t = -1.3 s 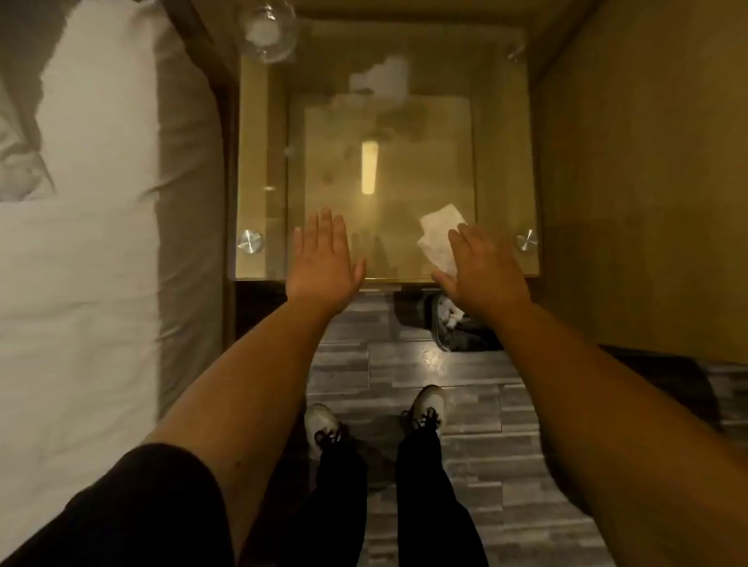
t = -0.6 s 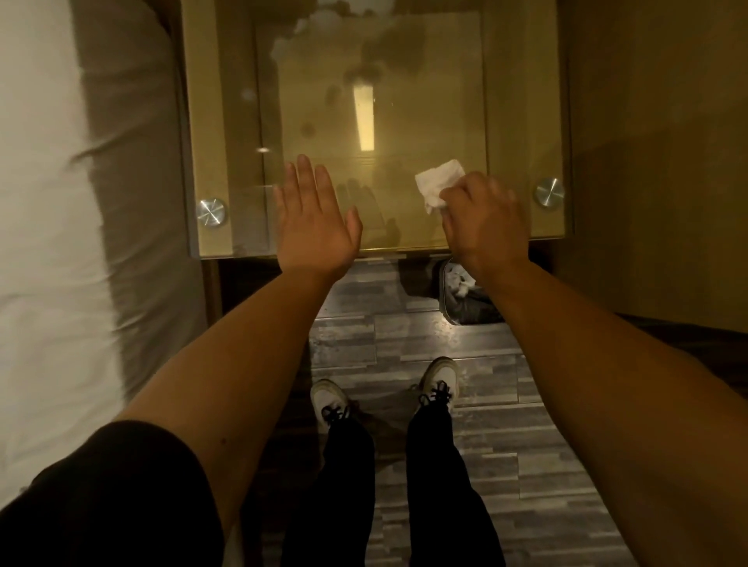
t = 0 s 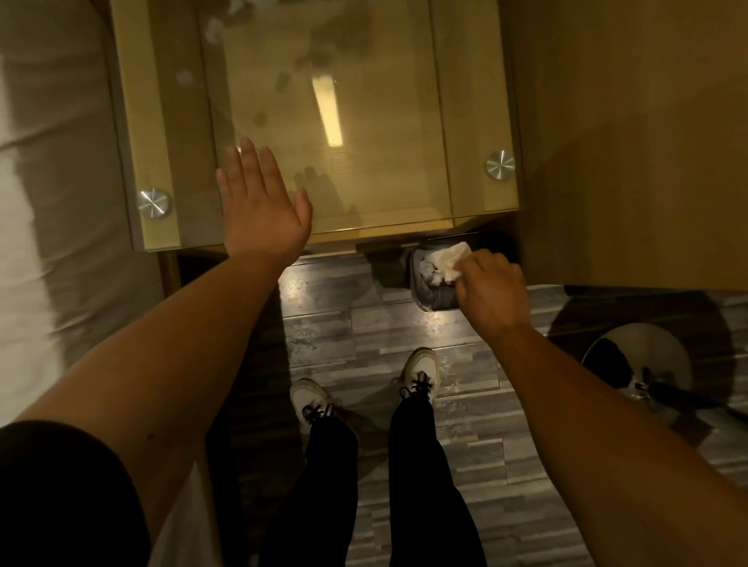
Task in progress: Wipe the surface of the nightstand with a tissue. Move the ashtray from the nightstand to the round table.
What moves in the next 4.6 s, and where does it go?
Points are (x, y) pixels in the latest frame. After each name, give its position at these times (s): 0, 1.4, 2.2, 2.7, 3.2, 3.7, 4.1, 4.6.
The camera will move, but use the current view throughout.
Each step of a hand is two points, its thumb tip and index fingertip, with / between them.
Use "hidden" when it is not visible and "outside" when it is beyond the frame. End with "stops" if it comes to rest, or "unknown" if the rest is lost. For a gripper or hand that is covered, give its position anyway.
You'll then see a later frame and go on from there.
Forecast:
clear glass ashtray: outside outside outside outside outside (176, 18) (330, 170) (712, 446)
left hand: (298, 190)/(259, 150) (241, 184)/(197, 130) (156, 20)/outside outside outside (190, 79)/outside (318, 231)/(285, 116) (708, 506)/(721, 414)
right hand: (466, 281)/(467, 277) (288, 188)/(305, 116) (172, 10)/outside outside outside (170, 67)/outside (322, 231)/(385, 129) (682, 493)/outside

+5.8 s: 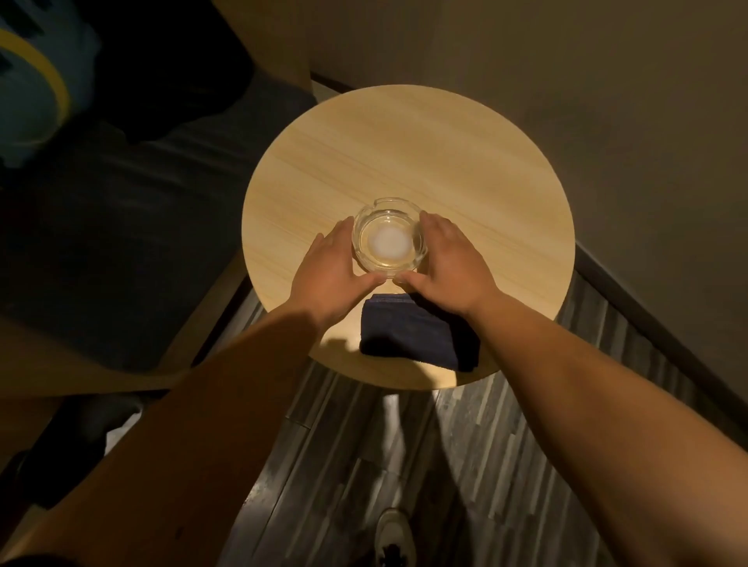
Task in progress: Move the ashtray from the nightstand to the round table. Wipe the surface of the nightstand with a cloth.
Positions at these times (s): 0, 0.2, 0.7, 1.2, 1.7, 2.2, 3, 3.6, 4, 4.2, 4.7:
dark blue cloth: (418, 332) (418, 332) (418, 332) (414, 335) (404, 417) outside outside outside outside outside outside
left hand: (387, 270)/(366, 223) (386, 272)/(363, 225) (405, 295)/(388, 247) (439, 396)/(439, 321) (374, 436)/(388, 386) outside outside outside outside outside outside
right hand: (395, 276)/(421, 213) (395, 275)/(420, 213) (450, 264)/(474, 216) (491, 344)/(510, 297) (436, 369)/(450, 313) outside/(5, 453) outside outside outside outside outside

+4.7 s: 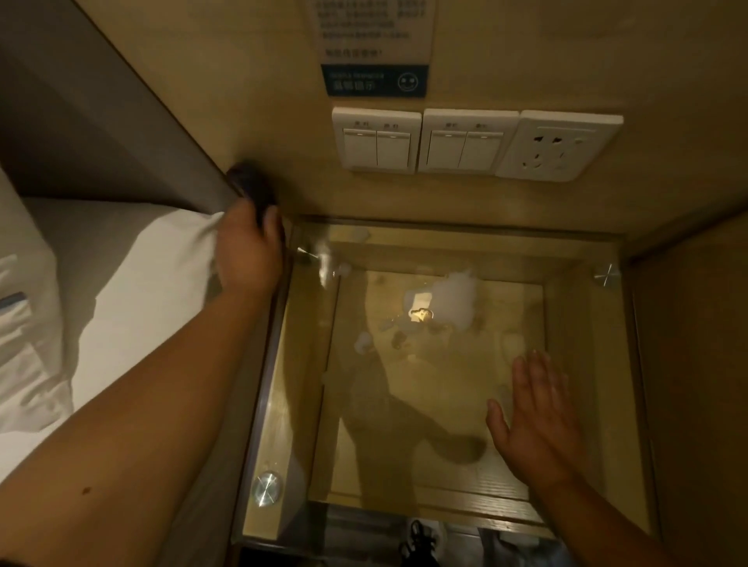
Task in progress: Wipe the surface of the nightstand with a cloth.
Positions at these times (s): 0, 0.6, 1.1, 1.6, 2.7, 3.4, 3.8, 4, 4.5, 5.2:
dark blue cloth: (252, 191) (340, 236) (328, 302) (304, 493) (405, 230) (374, 416) (360, 538) (356, 558) (390, 400) (457, 287)
left hand: (269, 210)/(260, 207) (348, 259)/(347, 221) (336, 332)/(337, 291) (310, 549)/(312, 486) (403, 253)/(402, 219) (393, 457)/(392, 405) outside/(380, 531) outside/(378, 553) (381, 373)/(391, 372) (475, 317)/(480, 278)
right hand: (493, 392)/(520, 363) (493, 399)/(521, 362) (492, 400)/(522, 359) (491, 401)/(523, 356) (493, 400)/(522, 355) (493, 400)/(522, 357) (492, 399)/(523, 358) (493, 400)/(523, 358) (541, 398)/(570, 363) (545, 399)/(572, 361)

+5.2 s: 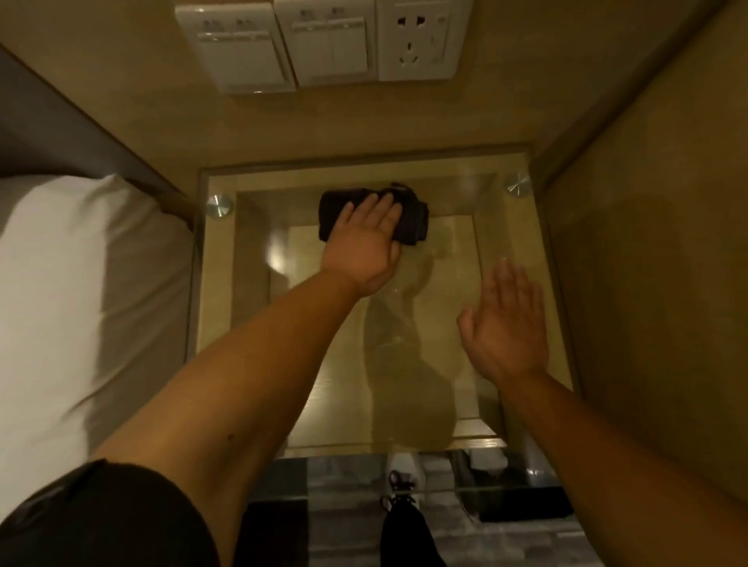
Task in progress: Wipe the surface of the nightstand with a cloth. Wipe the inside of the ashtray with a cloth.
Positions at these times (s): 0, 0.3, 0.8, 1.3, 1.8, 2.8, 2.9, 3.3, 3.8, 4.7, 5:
dark blue cloth: (374, 214) (368, 343) (364, 452) (359, 481) outside hidden hidden hidden outside outside outside
left hand: (395, 241)/(396, 202) (389, 379)/(390, 332) (387, 508)/(385, 449) (382, 530)/(383, 474) outside unknown
right hand: (470, 308)/(493, 269) (476, 303)/(490, 270) (476, 302)/(493, 267) (474, 319)/(491, 283) outside unknown

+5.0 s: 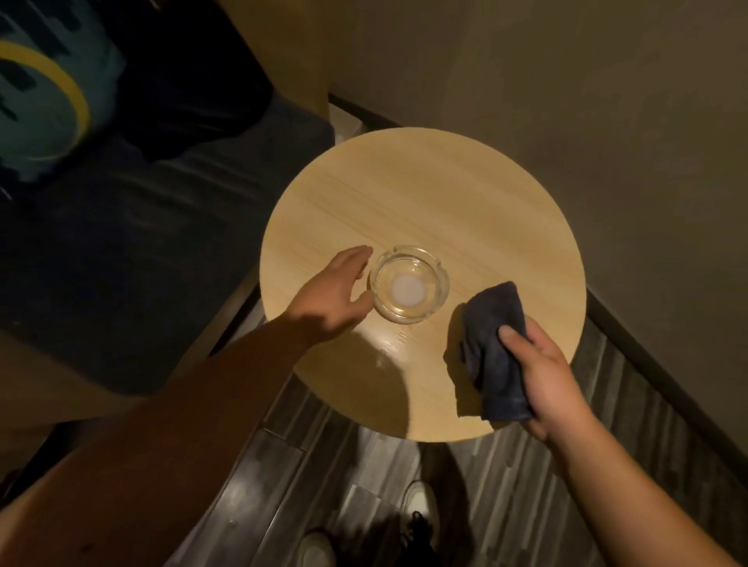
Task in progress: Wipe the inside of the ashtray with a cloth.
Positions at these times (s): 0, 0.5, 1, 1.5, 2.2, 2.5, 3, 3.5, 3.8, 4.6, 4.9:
clear glass ashtray: (408, 284) (407, 288) (408, 295) (412, 306) (409, 302) (408, 299) (410, 303) (409, 301) (409, 301) (413, 304) (416, 303)
dark blue cloth: (496, 351) (410, 281) (415, 301) (409, 322) (404, 292) (405, 290) (402, 299) (413, 298) (420, 322) (420, 330) (425, 336)
left hand: (375, 290)/(371, 242) (390, 304)/(396, 254) (391, 308)/(385, 264) (389, 318)/(387, 275) (394, 316)/(386, 270) (399, 317)/(381, 275) (389, 318)/(383, 279) (390, 317)/(384, 277) (400, 314)/(386, 280) stops
right hand: (501, 327)/(487, 309) (412, 296)/(408, 277) (416, 298)/(419, 294) (416, 313)/(415, 317) (402, 300)/(402, 289) (420, 295)/(415, 281) (406, 300)/(402, 293) (423, 295)/(425, 293) (403, 294)/(401, 295) (416, 324)/(404, 315) (437, 339)/(436, 335)

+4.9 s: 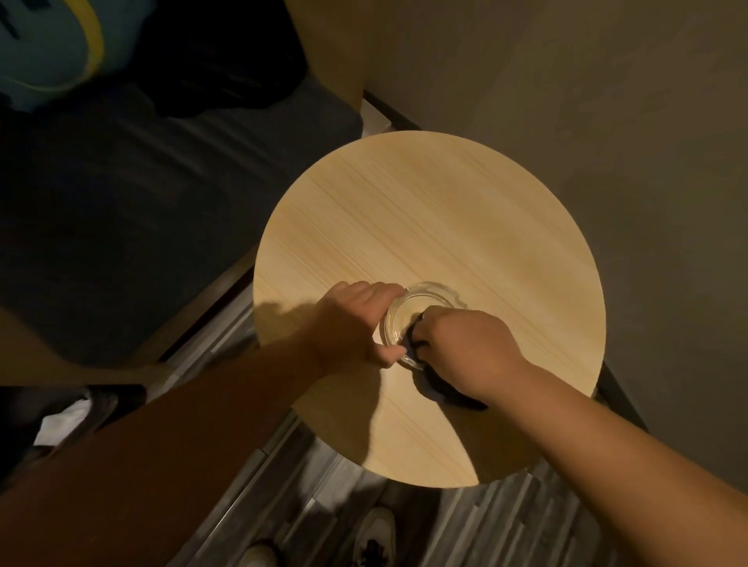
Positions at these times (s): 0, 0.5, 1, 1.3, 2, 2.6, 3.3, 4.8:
dark blue cloth: (429, 365) (448, 371) (503, 337) (537, 340) (477, 363) (471, 336) (477, 344) (471, 329)
left hand: (400, 335)/(395, 292) (400, 342)/(393, 294) (412, 343)/(404, 291) (412, 344)/(401, 281) (358, 323)/(360, 319) (423, 295)/(411, 296) (386, 313)/(384, 307) (385, 321)/(376, 304)
right hand: (441, 370)/(443, 367) (438, 327)/(439, 332) (518, 296)/(506, 302) (569, 311)/(559, 321) (467, 315)/(480, 340) (457, 307)/(461, 319) (457, 303)/(453, 299) (440, 296)/(453, 318)

